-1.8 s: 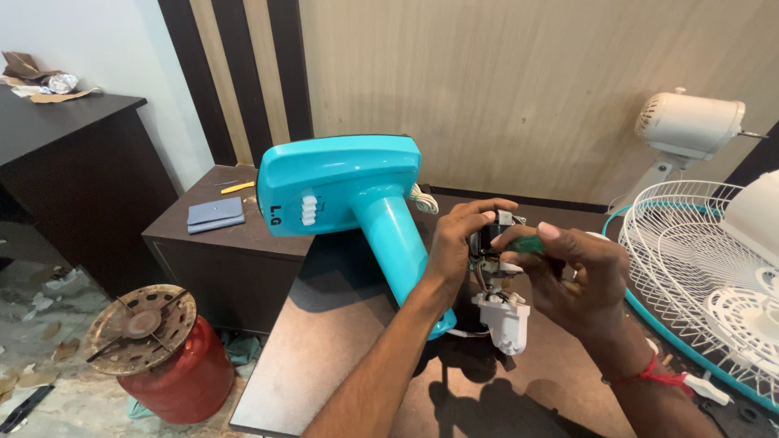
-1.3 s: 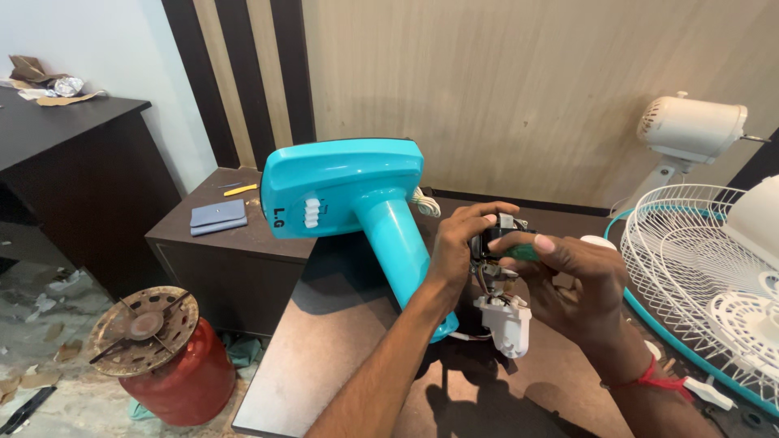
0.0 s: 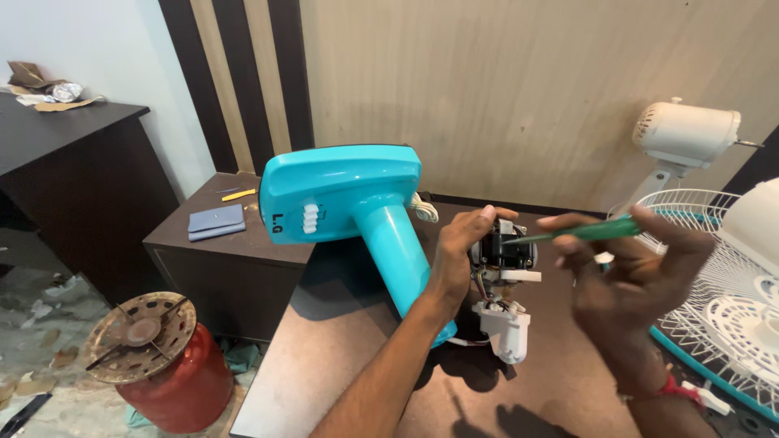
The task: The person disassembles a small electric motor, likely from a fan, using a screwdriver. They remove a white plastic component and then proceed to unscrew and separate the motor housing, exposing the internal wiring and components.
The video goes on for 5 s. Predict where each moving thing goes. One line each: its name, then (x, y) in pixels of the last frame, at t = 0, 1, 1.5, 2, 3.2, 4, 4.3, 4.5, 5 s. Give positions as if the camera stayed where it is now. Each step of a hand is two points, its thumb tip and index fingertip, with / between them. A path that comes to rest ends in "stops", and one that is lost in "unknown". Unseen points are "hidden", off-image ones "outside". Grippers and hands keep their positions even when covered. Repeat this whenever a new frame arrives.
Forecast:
green-handled screwdriver: (587, 231) (578, 241) (570, 242) (565, 239) (560, 235) (561, 236) (564, 241) (558, 239) (561, 234)
right hand: (563, 234)/(629, 215) (560, 248)/(611, 226) (555, 252)/(603, 220) (550, 249)/(594, 218) (547, 248)/(587, 220) (540, 246)/(586, 217) (541, 246)/(592, 223) (537, 249)/(588, 228) (535, 245)/(587, 223)

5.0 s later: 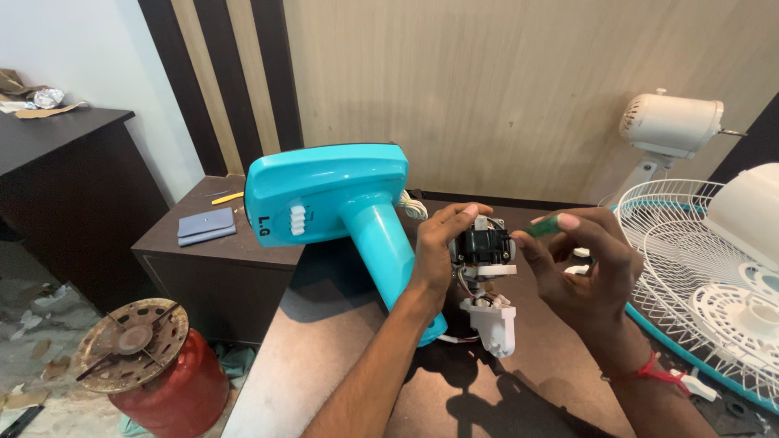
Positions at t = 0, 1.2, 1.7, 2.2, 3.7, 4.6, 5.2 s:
right hand: (517, 239)/(565, 216) (529, 237)/(579, 207) (528, 236)/(578, 206) (528, 239)/(573, 209) (532, 235)/(579, 203) stops

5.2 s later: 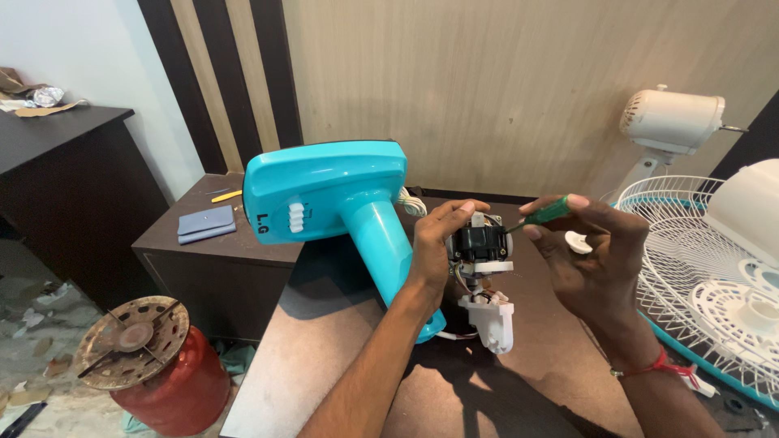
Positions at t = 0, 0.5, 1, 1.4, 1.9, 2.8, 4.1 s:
green-handled screwdriver: (544, 214) (536, 219) (534, 226) (538, 228) (546, 224) (533, 238) (558, 251)
black fan motor with white plastic bracket: (483, 249) (483, 252) (482, 250) (483, 250) (484, 250) (478, 252) (505, 249)
left hand: (466, 207)/(487, 212) (467, 208)/(488, 212) (468, 211)/(487, 213) (469, 211)/(488, 213) (472, 211)/(489, 212) (464, 201)/(486, 206) (512, 282)/(501, 221)
right hand: (531, 230)/(577, 201) (525, 231)/(562, 204) (524, 230)/(559, 211) (529, 228)/(562, 211) (528, 231)/(574, 205) (505, 237)/(499, 222) (540, 243)/(537, 263)

